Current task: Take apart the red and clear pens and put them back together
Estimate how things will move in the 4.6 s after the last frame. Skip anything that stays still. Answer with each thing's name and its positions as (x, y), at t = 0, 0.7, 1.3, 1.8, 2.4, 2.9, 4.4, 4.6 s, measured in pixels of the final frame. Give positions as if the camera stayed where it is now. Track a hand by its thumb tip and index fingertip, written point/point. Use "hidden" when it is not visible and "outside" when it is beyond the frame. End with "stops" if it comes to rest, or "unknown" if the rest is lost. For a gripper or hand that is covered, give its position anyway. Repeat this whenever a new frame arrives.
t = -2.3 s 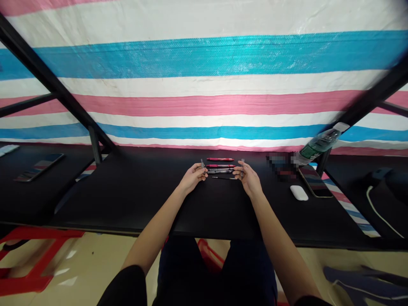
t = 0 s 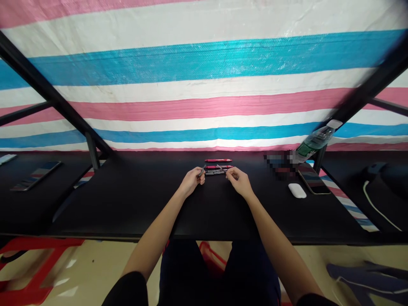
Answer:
black ink refill: (222, 169) (219, 169) (218, 169) (217, 171) (217, 170) (218, 170) (215, 162) (216, 162)
right hand: (227, 173)/(227, 175) (230, 172)/(229, 172) (234, 169)/(229, 166) (232, 170)/(225, 169) (234, 169)/(227, 168) (232, 170)/(227, 171) (240, 174)/(240, 173) (240, 175)/(240, 175)

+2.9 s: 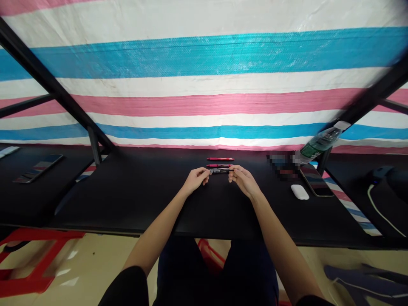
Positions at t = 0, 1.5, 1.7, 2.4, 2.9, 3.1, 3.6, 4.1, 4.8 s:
clear pen rear barrel: hidden (240, 171) (241, 173) (233, 168) (237, 167) (230, 169) stops
black ink refill: (221, 168) (218, 160) (219, 161) (221, 166) (223, 169) (221, 170) hidden hidden hidden
right hand: (234, 169)/(230, 169) (242, 173)/(242, 172) (242, 174)/(242, 174) (236, 166)/(232, 168) (236, 167)/(237, 166) (235, 167)/(231, 166) (233, 168)/(230, 174) (234, 167)/(230, 168) (235, 167)/(230, 167)

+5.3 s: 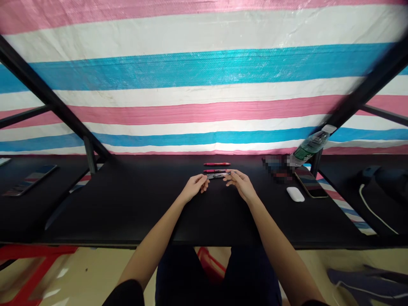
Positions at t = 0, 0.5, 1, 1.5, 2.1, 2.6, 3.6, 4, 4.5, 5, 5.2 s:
clear pen front barrel: (212, 177) (212, 176) (212, 177) (212, 178) (213, 178) (216, 181) (234, 178) (233, 178) (225, 186) (214, 185) (214, 188)
clear pen rear barrel: (224, 174) (225, 175) (224, 175) (225, 175) (226, 175) (228, 175) (250, 174) (248, 174) (236, 178) (225, 181) (224, 185)
left hand: (208, 176)/(208, 183) (210, 179)/(209, 180) (209, 177)/(209, 182) (209, 176)/(210, 184) (211, 180)/(211, 187) (213, 184)/(213, 189) (211, 180)/(213, 186) (206, 177)/(208, 183) (207, 179)/(209, 185) (213, 186)/(213, 187) (214, 190)/(214, 191)
right hand: (231, 172)/(226, 172) (231, 172)/(226, 172) (231, 171)/(226, 172) (232, 171)/(226, 173) (231, 171)/(227, 172) (234, 170)/(228, 174) (264, 167)/(259, 177) (262, 167)/(258, 177) (244, 165)/(235, 174) (223, 178)/(221, 182) (222, 180)/(222, 186)

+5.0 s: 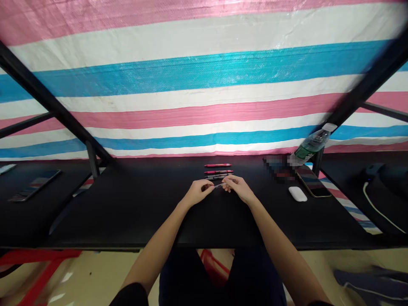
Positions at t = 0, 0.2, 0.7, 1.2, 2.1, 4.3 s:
clear pen front barrel: (215, 187) (215, 189) (215, 195) (211, 196) stops
clear pen rear barrel: (226, 183) (225, 186) (226, 195) stops
left hand: (214, 187)/(215, 188) (215, 192)/(215, 193) (216, 197)/(215, 196) (205, 181)/(207, 182) (203, 183)/(206, 183) unknown
right hand: (224, 179)/(223, 183) (223, 181)/(223, 188) (233, 176)/(229, 179) (235, 178)/(231, 178) (234, 180)/(230, 179) (222, 179)/(222, 189)

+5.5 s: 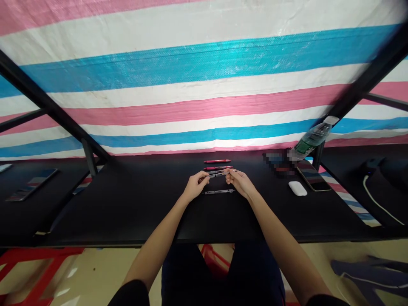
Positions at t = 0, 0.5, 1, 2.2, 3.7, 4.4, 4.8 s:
second clear pen front barrel: (213, 173) (212, 173) (212, 175) (209, 174) (202, 171) stops
second clear pen rear barrel: (226, 171) (226, 172) (226, 172) (224, 172) (232, 168) (238, 164) (237, 165)
left hand: (209, 178)/(210, 178) (208, 176)/(208, 181) (210, 178)/(210, 176) (204, 171)/(204, 179) (200, 171)/(198, 172) (201, 171)/(203, 168) (202, 172)/(201, 169)
right hand: (230, 170)/(225, 172) (230, 170)/(224, 172) (231, 170)/(225, 172) (232, 169)/(226, 170) (238, 166)/(234, 167) (239, 167)/(235, 164) (237, 167)/(234, 163)

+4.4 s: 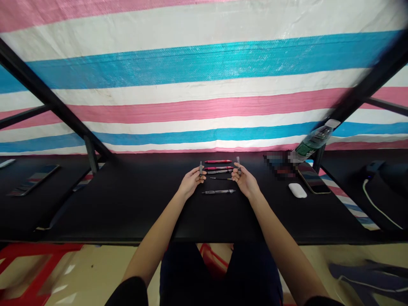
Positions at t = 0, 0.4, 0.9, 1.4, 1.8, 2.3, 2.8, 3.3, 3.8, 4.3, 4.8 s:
second clear pen front barrel: (201, 168) (201, 169) (203, 168) (202, 169) (203, 169) (204, 169) (204, 169) (202, 169) (204, 169) (205, 172) (209, 173)
second clear pen rear barrel: (238, 164) (238, 166) (235, 165) (237, 168) (238, 171) (239, 172) (246, 178) hidden hidden hidden hidden
second black ink refill: (221, 178) (221, 178) (221, 178) (221, 178) (221, 178) (221, 178) (221, 178) (220, 174) (227, 165) (224, 165) (221, 169)
left hand: (202, 171)/(204, 167) (203, 171)/(202, 168) (204, 172)/(203, 168) (202, 171)/(205, 169) (203, 172)/(206, 170) (203, 173)/(206, 171) (204, 173)/(207, 171) (202, 171)/(206, 172) (204, 172)/(204, 172) (204, 170)/(207, 176) (208, 175)/(208, 174)
right hand: (240, 167)/(236, 164) (238, 167)/(235, 164) (236, 169)/(235, 166) (239, 171)/(239, 170) (242, 174)/(241, 175) (241, 173)/(240, 171) (227, 178)/(224, 177) (227, 177)/(226, 179) (235, 169)/(233, 169) (241, 166)/(236, 165) (239, 166)/(231, 167)

